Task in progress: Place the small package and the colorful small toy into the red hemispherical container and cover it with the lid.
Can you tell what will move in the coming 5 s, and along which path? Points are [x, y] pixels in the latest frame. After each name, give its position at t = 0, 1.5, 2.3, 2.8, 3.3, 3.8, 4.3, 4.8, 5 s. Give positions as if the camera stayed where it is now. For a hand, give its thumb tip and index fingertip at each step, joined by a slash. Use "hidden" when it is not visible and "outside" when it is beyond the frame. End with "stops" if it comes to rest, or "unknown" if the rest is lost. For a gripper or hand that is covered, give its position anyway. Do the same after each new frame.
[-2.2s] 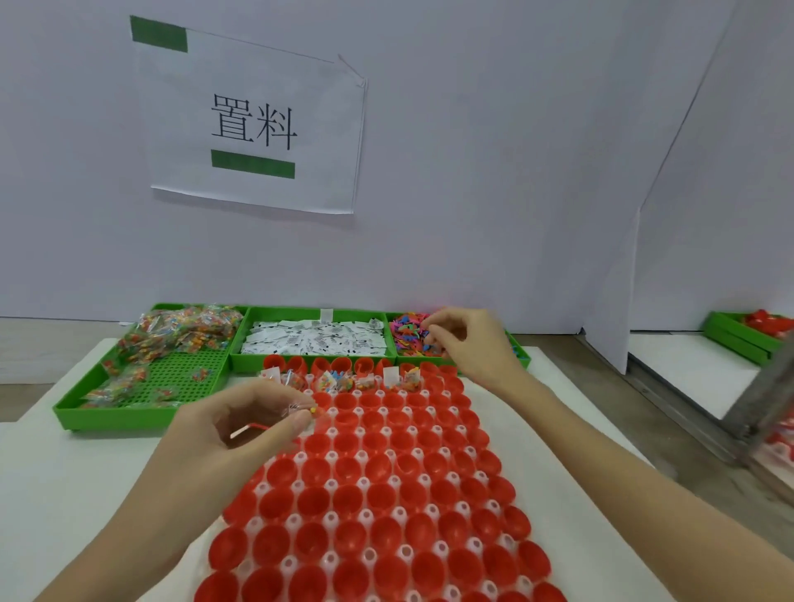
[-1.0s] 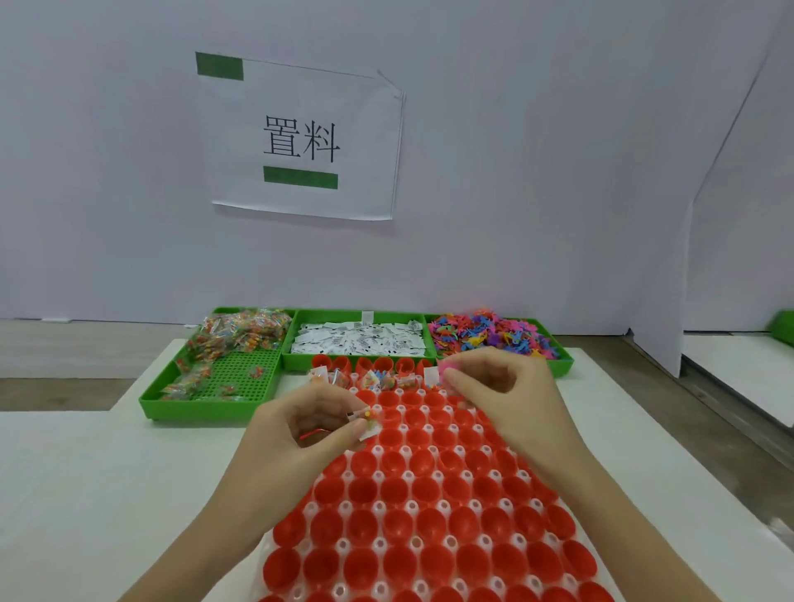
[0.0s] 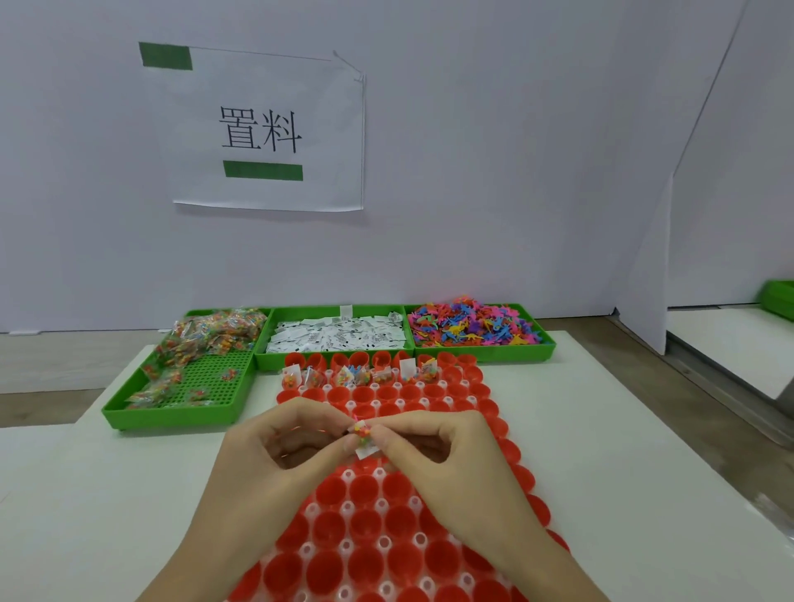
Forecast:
small clear packet with white paper slip: [362, 437] hidden [447, 366] stops
left hand: [359, 449]/[351, 430] [447, 366]/[448, 368] [446, 365]/[446, 348] [443, 358]/[450, 354] [447, 357]/[445, 346] [234, 353]/[232, 343] [214, 399]/[208, 386] [270, 399]/[252, 394] [276, 422]/[270, 411]
right hand: [376, 431]/[362, 421] [451, 373]/[451, 367] [453, 368]/[455, 364] [460, 365]/[455, 364] [457, 363]/[453, 358] [463, 320]/[455, 334] [477, 379]/[463, 391] [466, 375]/[452, 379] [416, 349]/[406, 351]

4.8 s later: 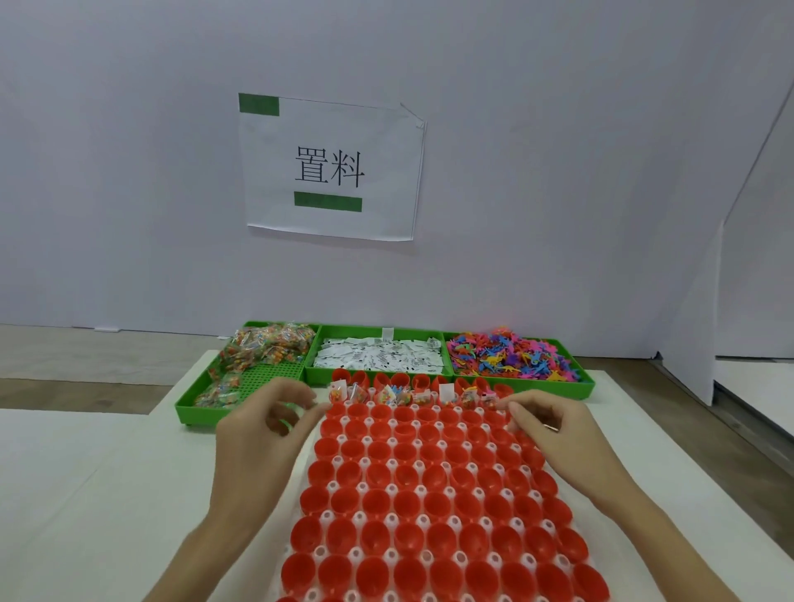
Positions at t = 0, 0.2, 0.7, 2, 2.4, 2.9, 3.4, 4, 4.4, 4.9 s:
small clear packet of colorful pieces: [318, 405] [321, 414] [313, 406] [324, 411] [363, 420] [388, 446] [388, 455] [379, 451] [377, 452] [384, 461]
folded white paper slip: hidden hidden hidden [444, 354] [398, 385] [385, 434] [383, 447] [374, 442] [373, 444] [383, 451]
left hand: [330, 410]/[315, 403] [329, 432]/[327, 421] [314, 416]/[323, 402] [326, 426]/[331, 415] [361, 424]/[357, 407] [388, 452]/[377, 413] [386, 471]/[384, 453] [379, 463]/[373, 447] [377, 465]/[374, 449] [386, 466]/[380, 436]
right hand: [509, 406]/[495, 409] [459, 376]/[449, 377] [431, 366]/[435, 365] [441, 350]/[440, 363] [415, 383]/[411, 387] [406, 441]/[399, 447] [489, 368]/[479, 369] [525, 352]/[517, 346] [518, 350]/[520, 352] [469, 386]/[456, 385]

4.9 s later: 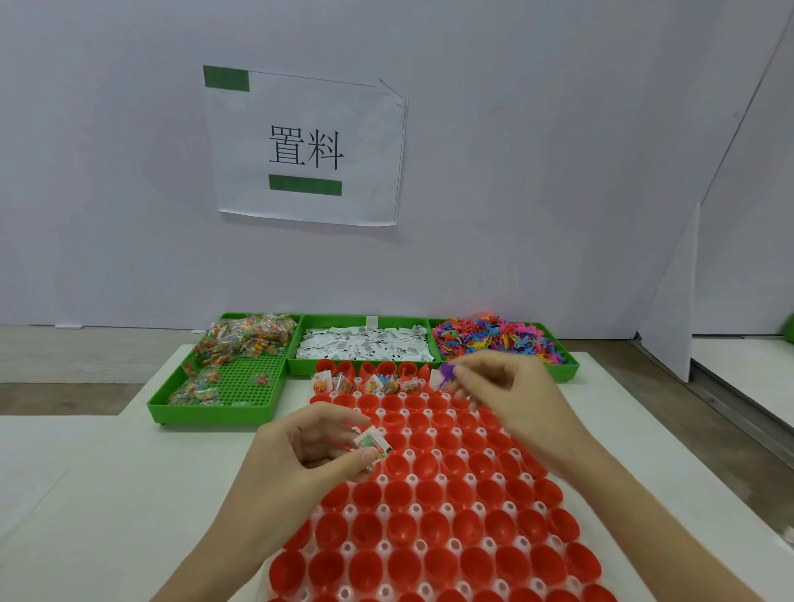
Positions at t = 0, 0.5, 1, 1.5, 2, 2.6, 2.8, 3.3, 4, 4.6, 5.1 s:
small clear packet of colorful pieces: [373, 452] [396, 473] [412, 462] [501, 371] [505, 372] [496, 382] stops
folded white paper slip: [372, 442] [396, 468] [410, 458] [501, 368] [505, 371] hidden hidden hidden hidden hidden hidden
small purple plastic toy: [447, 371] [415, 452] [416, 455] [505, 363] [511, 364] hidden hidden hidden hidden hidden hidden
left hand: [376, 457]/[369, 426] [399, 484]/[392, 440] [421, 479]/[405, 451] [500, 377]/[498, 365] [501, 365]/[502, 361] [486, 372]/[495, 374] [488, 369]/[494, 372] [491, 379]/[492, 372] [494, 377]/[493, 373] [493, 355]/[486, 352] [377, 354]/[373, 364]
right hand: [459, 372]/[445, 371] [426, 441]/[413, 453] [425, 450]/[420, 453] [507, 371]/[501, 367] [510, 373]/[509, 367] [494, 385]/[502, 381] [499, 384]/[499, 380] [503, 378]/[496, 378] [506, 374]/[495, 378] [498, 378]/[498, 373] [491, 383]/[485, 370]

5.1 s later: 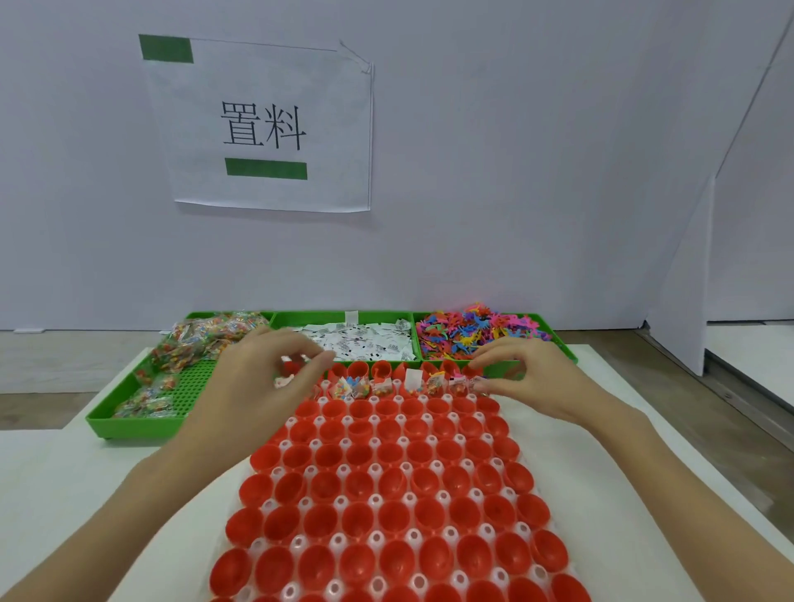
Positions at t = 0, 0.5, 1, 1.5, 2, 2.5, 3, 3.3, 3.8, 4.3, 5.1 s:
small clear packet of colorful pieces: hidden hidden hidden hidden hidden [238, 414] [230, 418] [234, 418] [230, 415] [283, 452] [302, 490]
folded white paper slip: hidden hidden hidden hidden hidden hidden hidden hidden [402, 342] [345, 426] [304, 486]
left hand: [331, 358]/[328, 371] [239, 404]/[247, 412] [217, 405]/[222, 410] [203, 394]/[207, 397] [226, 402]/[223, 416] [233, 429]/[244, 416] [232, 433]/[239, 414] [233, 431]/[241, 415] [231, 428]/[238, 410] [272, 458]/[270, 436] [299, 499]/[302, 455]
right hand: [474, 385]/[468, 370] [472, 388]/[468, 380] [478, 384]/[471, 363] [445, 399]/[433, 372] [452, 417]/[439, 405] [428, 405]/[410, 396] [383, 341]/[386, 342] [401, 355]/[402, 355] [396, 341]/[398, 340] [346, 413]/[340, 404] [303, 464]/[312, 458]

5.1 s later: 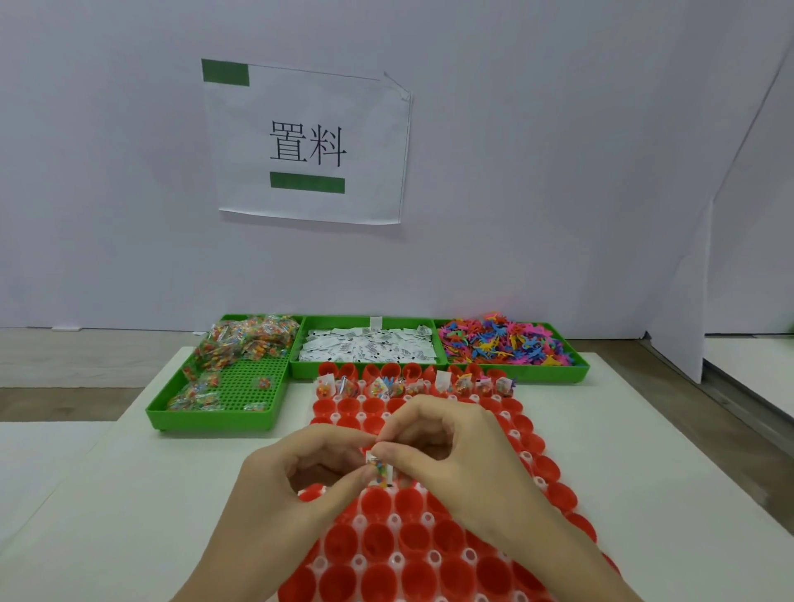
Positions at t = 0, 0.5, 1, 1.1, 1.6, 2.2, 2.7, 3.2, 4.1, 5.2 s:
small clear packet of colorful pieces: [377, 469] [340, 442] [316, 420] [315, 420] [301, 413] [290, 415] [377, 470] [374, 472] [329, 386] [325, 404]
folded white paper slip: [378, 465] [339, 437] [315, 417] [313, 417] [299, 409] [289, 412] [369, 461] [368, 462] [327, 379] hidden
small blue plastic toy: hidden hidden hidden hidden [467, 322] [420, 407] [391, 453] [386, 458] [336, 376] hidden
left hand: [374, 477]/[376, 439] [334, 448]/[341, 432] [309, 427]/[312, 414] [308, 427]/[311, 415] [294, 416]/[297, 407] [287, 414]/[291, 397] [369, 469]/[367, 458] [369, 469]/[366, 460] [327, 385]/[322, 379] [322, 405]/[328, 402]
right hand: [376, 447]/[383, 442] [467, 334]/[460, 333] [458, 347]/[461, 344] [458, 349]/[461, 347] [468, 320]/[472, 323] [418, 416]/[421, 408] [393, 467]/[373, 441] [378, 468]/[377, 456] [336, 386]/[335, 380] [327, 393]/[322, 391]

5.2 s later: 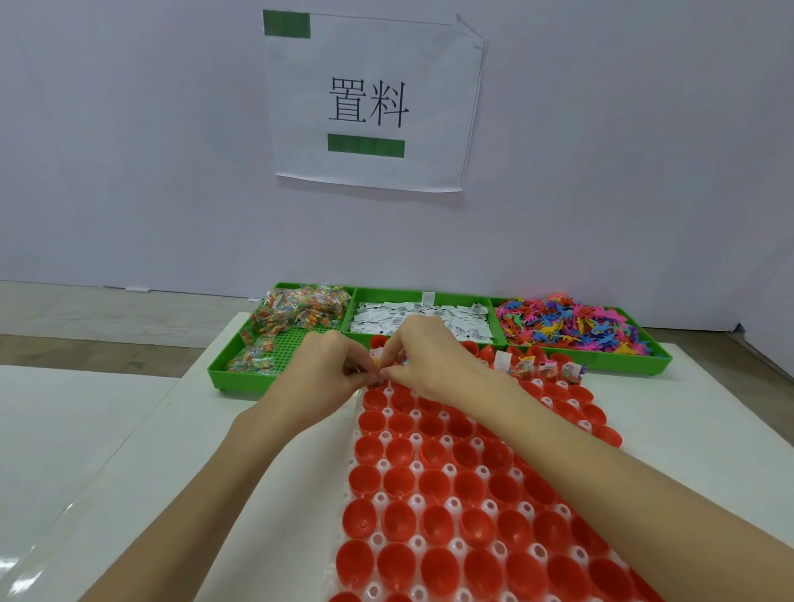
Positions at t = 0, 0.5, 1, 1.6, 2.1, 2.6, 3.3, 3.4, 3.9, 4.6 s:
small clear packet of colorful pieces: hidden hidden hidden hidden [315, 346] [383, 383] [367, 372] stops
left hand: [376, 377]/[383, 375] [377, 378]/[374, 373] [314, 334]/[327, 326] [322, 368]/[302, 390] [312, 329]/[311, 340] [376, 383]/[375, 378] [362, 369]/[355, 365] [363, 369]/[356, 364] [371, 381]/[365, 379] [366, 380]/[360, 375]
right hand: [382, 366]/[376, 363] [384, 362]/[372, 364] [481, 352]/[470, 357] [575, 367]/[560, 365] [588, 367]/[575, 363] [507, 356]/[494, 362] [463, 329]/[464, 329] [468, 326]/[467, 331] [468, 318]/[470, 318] [466, 309]/[466, 311]

